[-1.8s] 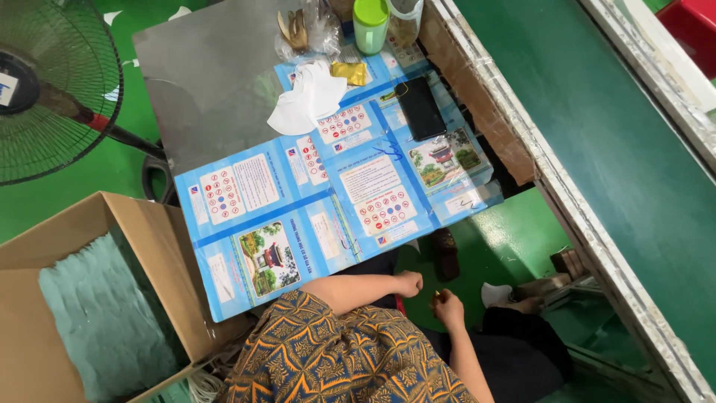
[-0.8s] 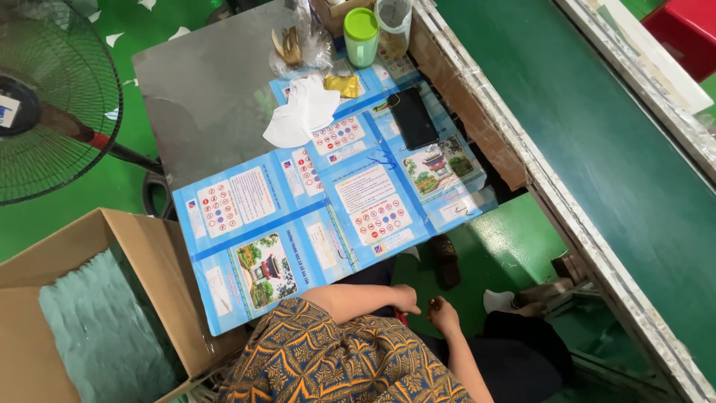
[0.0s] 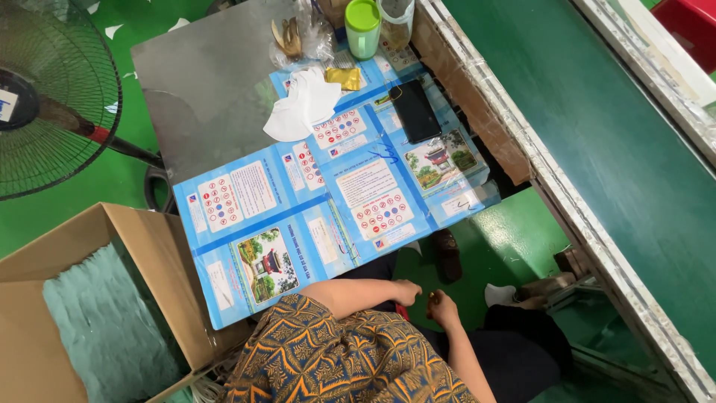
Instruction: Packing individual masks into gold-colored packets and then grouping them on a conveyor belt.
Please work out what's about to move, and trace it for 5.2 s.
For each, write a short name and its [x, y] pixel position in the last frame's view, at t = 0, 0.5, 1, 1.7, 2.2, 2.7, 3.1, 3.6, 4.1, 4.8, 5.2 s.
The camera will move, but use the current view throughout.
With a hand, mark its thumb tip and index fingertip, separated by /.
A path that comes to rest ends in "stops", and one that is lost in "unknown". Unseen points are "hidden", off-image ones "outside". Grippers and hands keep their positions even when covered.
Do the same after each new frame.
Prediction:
left hand: [412, 301]/[420, 296] [410, 301]/[417, 299] [410, 300]/[416, 299] [398, 315]/[397, 306] [407, 293]/[413, 289] [406, 291]/[415, 283] [404, 292]/[414, 284] [404, 293]/[415, 292] [401, 292]/[411, 287] [400, 294]/[409, 290] [400, 294]/[409, 295]
right hand: [429, 300]/[433, 291] [429, 296]/[432, 293] [443, 288]/[443, 288] [435, 295]/[436, 284] [401, 315]/[408, 311] [416, 304]/[413, 301] stops

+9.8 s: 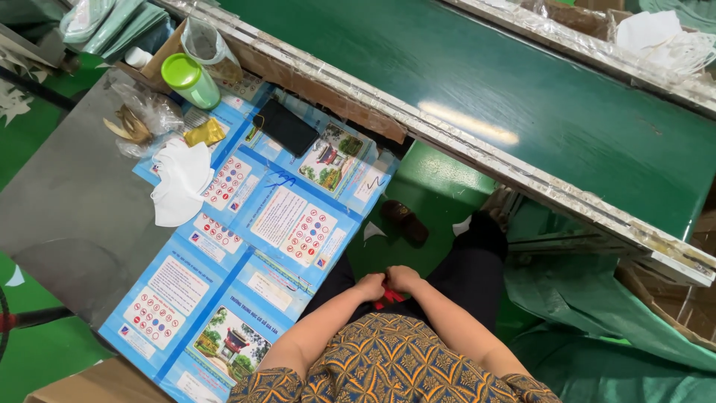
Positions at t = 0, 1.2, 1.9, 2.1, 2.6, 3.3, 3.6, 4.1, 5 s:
gold foil snack packet: [205, 133] [208, 136] [323, 177] [395, 253] [389, 263] [388, 279] [386, 277] [384, 271] hidden
left hand: [381, 286]/[386, 279] [231, 144]/[229, 132] [307, 174]/[312, 169] [388, 240]/[391, 234] [388, 257]/[383, 250] [390, 268]/[389, 262] [387, 267]/[388, 262] [382, 271]/[380, 260] [388, 270]/[388, 273]
right hand: [384, 284]/[386, 278] [401, 295]/[399, 291] [392, 266]/[394, 264] [404, 237]/[402, 248] [395, 258]/[399, 262] [391, 265]/[391, 267] [388, 265]/[388, 269] [384, 276]/[389, 277] [390, 271]/[392, 269]

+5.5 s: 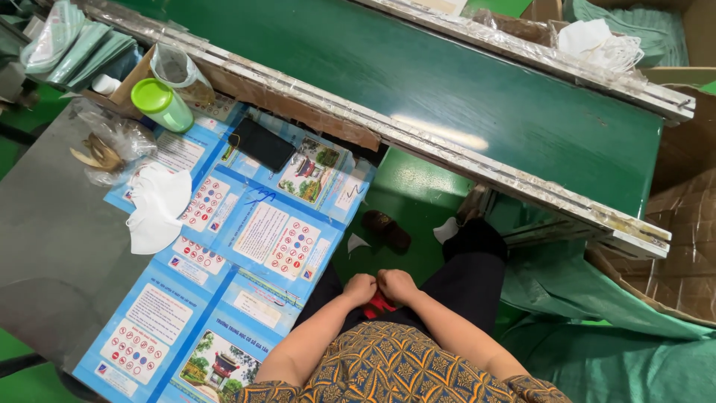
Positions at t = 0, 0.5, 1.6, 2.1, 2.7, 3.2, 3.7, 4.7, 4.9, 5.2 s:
gold foil snack packet: hidden [383, 276] [379, 252] [378, 253] [379, 262] [382, 266] [377, 267] [377, 288] stops
golden-brown biscuit piece: hidden hidden [380, 250] [381, 253] hidden hidden [399, 228] hidden hidden hidden
left hand: [375, 285]/[375, 288] [380, 284]/[379, 287] [370, 243]/[379, 240] [373, 252]/[375, 244] [373, 266]/[374, 252] [374, 272]/[376, 262] [371, 270]/[367, 262] [371, 291]/[367, 282] stops
right hand: [378, 282]/[379, 281] [383, 275]/[385, 279] [385, 240]/[381, 246] [384, 240]/[388, 248] [386, 260]/[387, 258] [385, 269]/[389, 267] [404, 233]/[403, 235] [418, 245]/[414, 231] [413, 295]/[413, 289] [398, 316]/[396, 313]

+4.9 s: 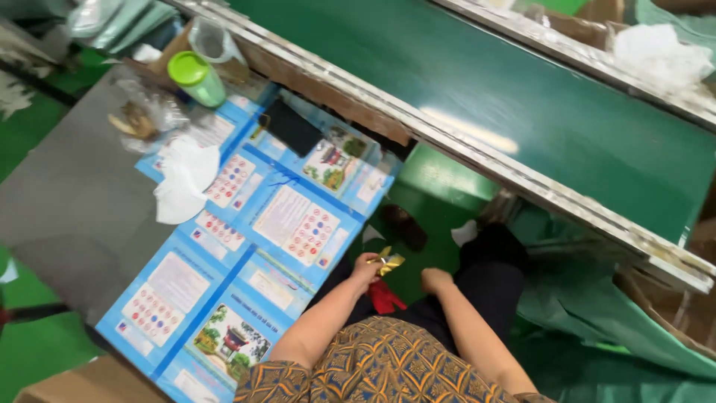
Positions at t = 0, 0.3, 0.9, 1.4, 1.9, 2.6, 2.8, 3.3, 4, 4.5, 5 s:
right hand: [426, 272]/[427, 267] [409, 291]/[407, 289] [411, 279]/[412, 277] [409, 275]/[411, 275] [410, 273]/[411, 272] [411, 273]/[408, 270] stops

